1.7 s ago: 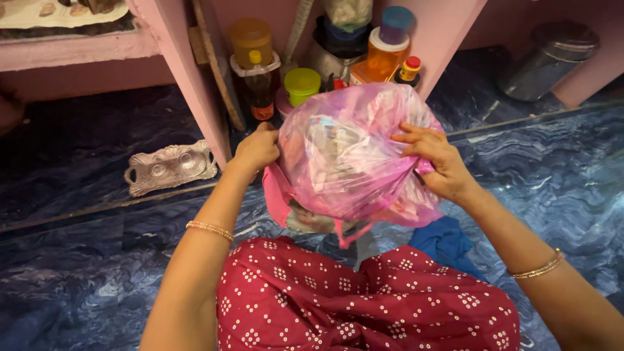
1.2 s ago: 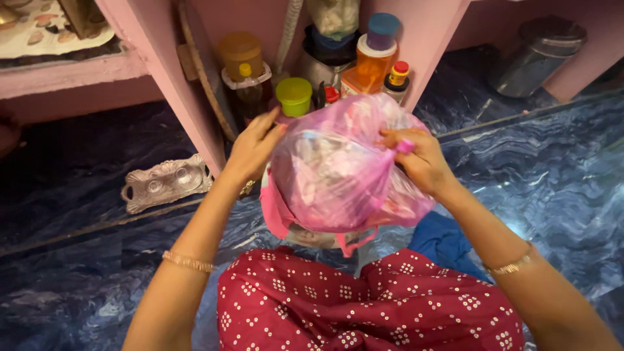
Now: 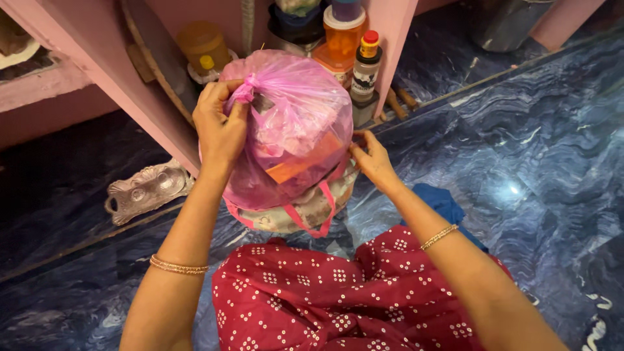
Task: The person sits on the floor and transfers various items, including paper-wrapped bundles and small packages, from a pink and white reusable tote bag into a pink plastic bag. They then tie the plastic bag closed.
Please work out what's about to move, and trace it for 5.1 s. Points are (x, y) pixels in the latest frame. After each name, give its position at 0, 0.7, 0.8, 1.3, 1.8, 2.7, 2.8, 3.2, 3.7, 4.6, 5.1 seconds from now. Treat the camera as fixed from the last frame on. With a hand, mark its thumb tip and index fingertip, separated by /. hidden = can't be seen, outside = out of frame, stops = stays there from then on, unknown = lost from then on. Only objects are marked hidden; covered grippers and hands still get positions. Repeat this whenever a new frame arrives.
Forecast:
knotted pink plastic bag: (288, 127) (290, 135) (289, 136) (283, 137) (306, 128) (303, 163) (300, 163) (312, 151) (323, 130) (336, 132) (342, 127)
pink and white tote bag: (297, 210) (301, 215) (300, 215) (301, 215) (320, 209) (325, 230) (323, 231) (342, 216) (346, 199) (336, 208) (338, 197)
left hand: (248, 93)/(245, 84) (245, 100)/(242, 90) (241, 100)/(238, 90) (230, 106)/(228, 98) (253, 127)/(257, 107) (291, 151)/(295, 143) (284, 151)/(290, 143) (291, 145)/(298, 138) (269, 99)/(278, 93) (323, 106)/(313, 66) (285, 185)/(283, 179)
right hand: (352, 146)/(353, 135) (353, 171)/(357, 163) (362, 176)/(354, 168) (369, 168)/(357, 157) (376, 163)/(370, 141) (370, 182)/(365, 177) (363, 178)/(359, 174) (377, 126)/(381, 119) (410, 145)/(402, 139) (340, 164)/(360, 92) (373, 89)/(368, 70)

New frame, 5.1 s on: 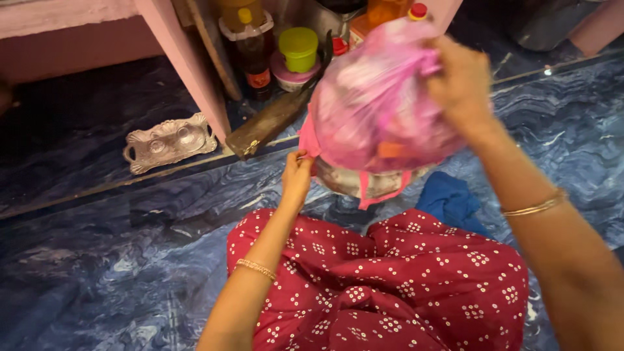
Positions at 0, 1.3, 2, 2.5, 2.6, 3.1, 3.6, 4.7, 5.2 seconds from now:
knotted pink plastic bag: (385, 102) (428, 80) (420, 115) (417, 113) (418, 107) (403, 106) (404, 101) (404, 116) (389, 120)
pink and white tote bag: (359, 177) (360, 172) (339, 186) (343, 189) (343, 187) (344, 184) (342, 180) (328, 176) (318, 179)
left hand: (308, 158)/(306, 152) (322, 172)/(310, 116) (331, 160)/(306, 109) (333, 153)/(308, 109) (334, 156)/(312, 111) (322, 146)/(315, 115) (304, 124)/(307, 121) (322, 108)/(315, 111) (317, 121)/(297, 117)
right hand: (426, 66)/(424, 46) (451, 95)/(446, 82) (485, 65)/(482, 49) (370, 170)/(354, 105) (365, 153)/(354, 98) (341, 151)/(338, 111) (342, 164)/(333, 107) (336, 155)/(339, 123) (393, 102)/(417, 46)

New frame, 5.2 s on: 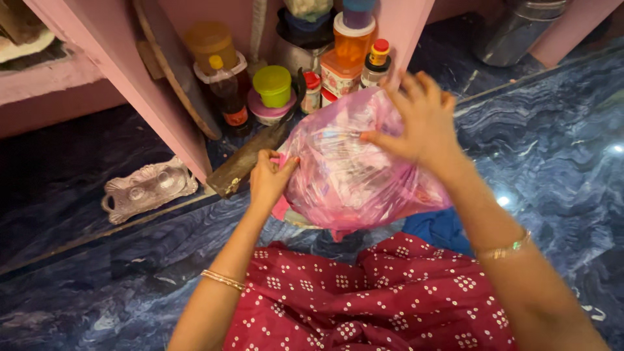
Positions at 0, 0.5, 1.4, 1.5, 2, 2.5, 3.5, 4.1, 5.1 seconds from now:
knotted pink plastic bag: (363, 159) (361, 178) (364, 180) (362, 181) (357, 194) (358, 189) (458, 169) (440, 180) (440, 180)
pink and white tote bag: (302, 216) (283, 207) (288, 201) (286, 200) (283, 204) (283, 203) (337, 192) (312, 172) (315, 181)
left hand: (296, 160)/(277, 157) (284, 161)/(285, 176) (303, 138)/(304, 133) (304, 135)/(312, 128) (300, 147)/(307, 139) (298, 140)/(301, 138) (284, 162)/(292, 130) (333, 211)/(327, 157) (351, 190)/(337, 153)
right hand: (365, 142)/(383, 89) (347, 163)/(356, 110) (366, 149)/(376, 138) (363, 150)/(370, 139) (350, 162)/(356, 150) (407, 195)/(421, 177) (512, 152)/(513, 156) (363, 168)/(360, 157) (366, 148)/(369, 147)

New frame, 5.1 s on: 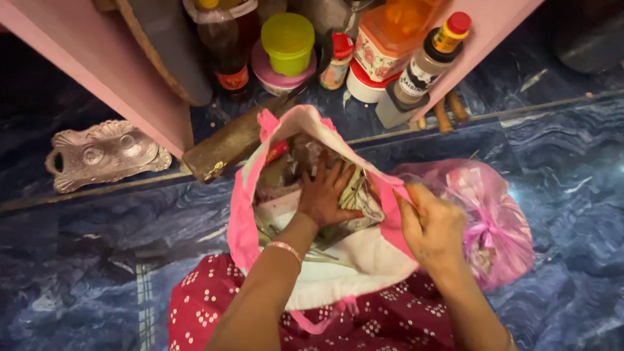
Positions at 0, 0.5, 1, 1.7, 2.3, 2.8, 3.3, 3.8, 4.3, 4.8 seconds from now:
knotted pink plastic bag: (473, 219) (473, 219) (473, 219) (473, 219) (473, 219) (473, 219) (462, 219) (595, 188) (415, 209) (407, 194)
pink and white tote bag: (317, 210) (328, 204) (309, 239) (331, 221) (330, 210) (329, 237) (335, 247) (337, 250) (241, 278) (261, 285)
left hand: (361, 219)/(352, 166) (368, 206)/(360, 158) (294, 228)/(298, 214) (232, 250)/(229, 197) (246, 250)/(243, 203) (245, 268)/(233, 226) (261, 287)/(245, 253) (266, 290)/(237, 240) (266, 290)/(248, 233) (283, 297)/(261, 235)
right hand: (400, 196)/(403, 195) (398, 193)/(407, 196) (370, 234)/(376, 221) (292, 239)/(267, 189) (297, 230)/(274, 200) (439, 234)/(441, 209) (476, 230)/(493, 220) outside (578, 217)/(564, 192) (581, 187)/(573, 178)

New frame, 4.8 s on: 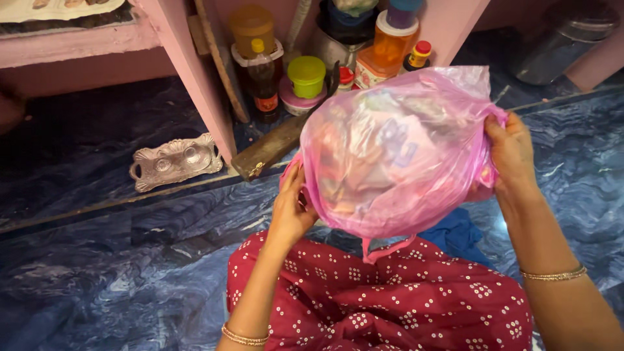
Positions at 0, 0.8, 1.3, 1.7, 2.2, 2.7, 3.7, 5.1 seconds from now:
knotted pink plastic bag: (395, 151) (384, 154) (388, 148) (383, 151) (383, 150) (382, 153) (378, 149) (377, 167)
pink and white tote bag: (304, 195) (307, 205) (325, 208) (317, 204) (315, 204) (313, 201) (302, 191) (304, 188)
left hand: (318, 204)/(303, 161) (318, 181)/(300, 155) (313, 185)/(310, 159) (299, 170)/(303, 153) (298, 143)/(306, 149) (305, 133)/(303, 144) (301, 140)/(296, 137) (313, 137)/(309, 133)
right hand: (488, 114)/(484, 112) (336, 216)/(319, 161) (318, 178)/(314, 146) (313, 176)/(313, 132) (313, 180)/(318, 124) (316, 172)/(323, 154) (309, 186)/(312, 176) (322, 167)/(326, 145)

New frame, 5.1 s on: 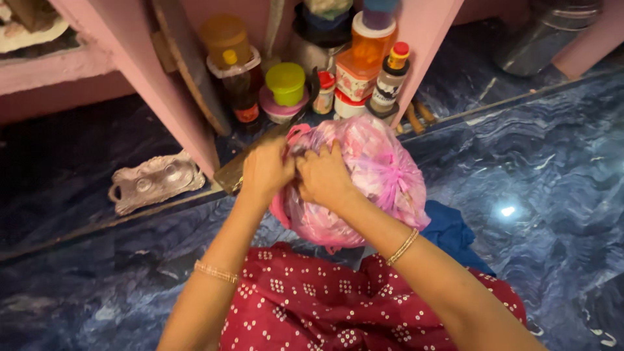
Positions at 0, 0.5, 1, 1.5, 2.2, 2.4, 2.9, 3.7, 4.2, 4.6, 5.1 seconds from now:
knotted pink plastic bag: (356, 180) (354, 190) (344, 196) (344, 199) (339, 194) (340, 191) (339, 189) (341, 199) (339, 203) (338, 201) (325, 187)
pink and white tote bag: (283, 207) (285, 205) (270, 206) (281, 222) (269, 212) (269, 206) (287, 143) (277, 150) (273, 160) (285, 157) (283, 161)
left hand: (288, 155)/(284, 150) (311, 142)/(314, 129) (315, 136)/(305, 133) (323, 139)/(317, 135) (314, 135)/(315, 132) (316, 130)/(315, 129) (326, 140)/(324, 139) (330, 136)/(329, 130) (341, 141)/(338, 138) (351, 146)/(350, 144) (386, 174)/(363, 137)
right hand: (300, 184)/(303, 160) (336, 169)/(367, 114) (311, 191)/(323, 149) (311, 190)/(326, 153) (298, 185)/(316, 155) (301, 186)/(319, 156) (301, 172)/(308, 146) (326, 144)/(340, 129) (314, 196)/(334, 152) (314, 180)/(322, 161) (332, 155)/(329, 145)

